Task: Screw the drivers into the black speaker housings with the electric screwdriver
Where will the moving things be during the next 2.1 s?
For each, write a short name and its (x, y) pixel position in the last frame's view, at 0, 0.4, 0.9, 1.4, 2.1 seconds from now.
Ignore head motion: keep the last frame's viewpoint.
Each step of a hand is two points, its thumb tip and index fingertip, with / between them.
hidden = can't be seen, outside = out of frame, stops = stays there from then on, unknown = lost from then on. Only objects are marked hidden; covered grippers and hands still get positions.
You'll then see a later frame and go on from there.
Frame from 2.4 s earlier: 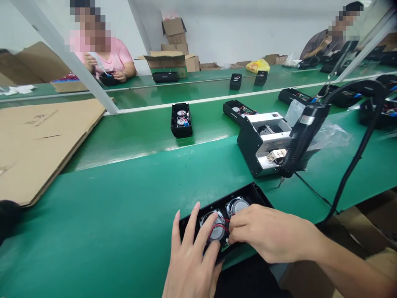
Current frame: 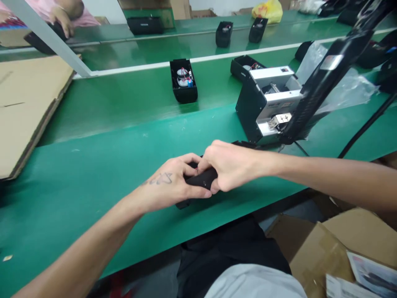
black electric screwdriver: (321, 84) (321, 84) (343, 93) (326, 62) outside
black speaker housing: (208, 175) (220, 188) (220, 184) (221, 180) (222, 180)
left hand: (212, 195)/(205, 193) (215, 211)/(210, 211) unknown
right hand: (213, 190)/(206, 188) (341, 101)/outside (304, 105)/(312, 99) (287, 98)/(298, 85) (326, 57)/(333, 61)

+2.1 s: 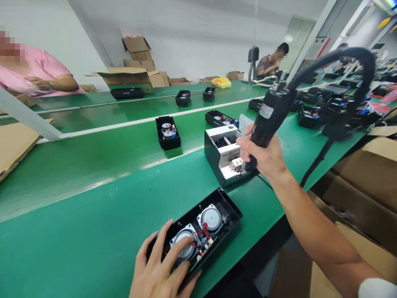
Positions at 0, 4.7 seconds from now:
black electric screwdriver: (268, 123) (312, 160)
left hand: (199, 260)/(191, 268) (216, 244)/(212, 242)
right hand: (237, 139)/(247, 135) (275, 169)/(276, 155)

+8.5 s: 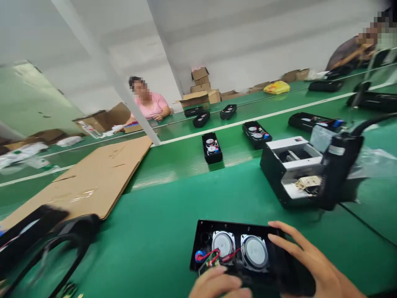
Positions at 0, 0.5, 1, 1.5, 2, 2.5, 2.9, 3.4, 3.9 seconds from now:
black speaker housing: (241, 253) (263, 241) (261, 247) (261, 244) (261, 244) (259, 228) (255, 233) (251, 239) (250, 240)
right hand: (289, 276)/(268, 237) (258, 274)/(253, 260) (264, 252)/(252, 250) (276, 266)/(264, 277) (281, 279)/(263, 277) (264, 257)/(252, 246) (260, 253)/(249, 239) (258, 261)/(251, 245) (257, 255)/(252, 247)

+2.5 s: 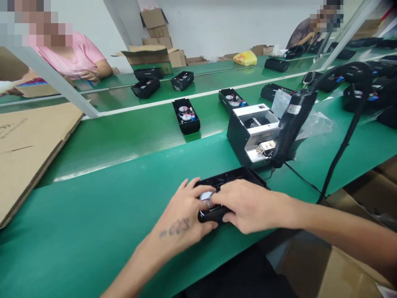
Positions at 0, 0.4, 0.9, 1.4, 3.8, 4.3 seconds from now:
black electric screwdriver: (292, 128) (292, 128) (292, 128) (292, 128) outside (390, 178)
black speaker housing: (223, 195) (220, 200) (215, 207) (214, 208) hidden (218, 214)
left hand: (212, 224)/(216, 217) (216, 223)/(205, 220) (217, 226)/(198, 220) (218, 226)/(205, 223) unknown
right hand: (227, 219)/(216, 213) (224, 216)/(213, 207) (221, 224)/(215, 212) (220, 220)/(216, 213) (324, 139)/(327, 113) (294, 202)/(301, 167)

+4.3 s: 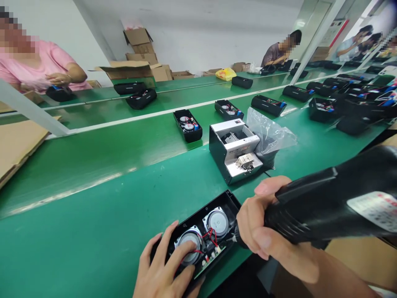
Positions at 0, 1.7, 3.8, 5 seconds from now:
black electric screwdriver: (323, 207) (277, 141) (280, 172) (262, 152)
black speaker housing: (200, 238) hidden hidden (145, 131)
right hand: (253, 233)/(258, 193) (249, 154)/(252, 139) (267, 169)/(268, 156) unknown

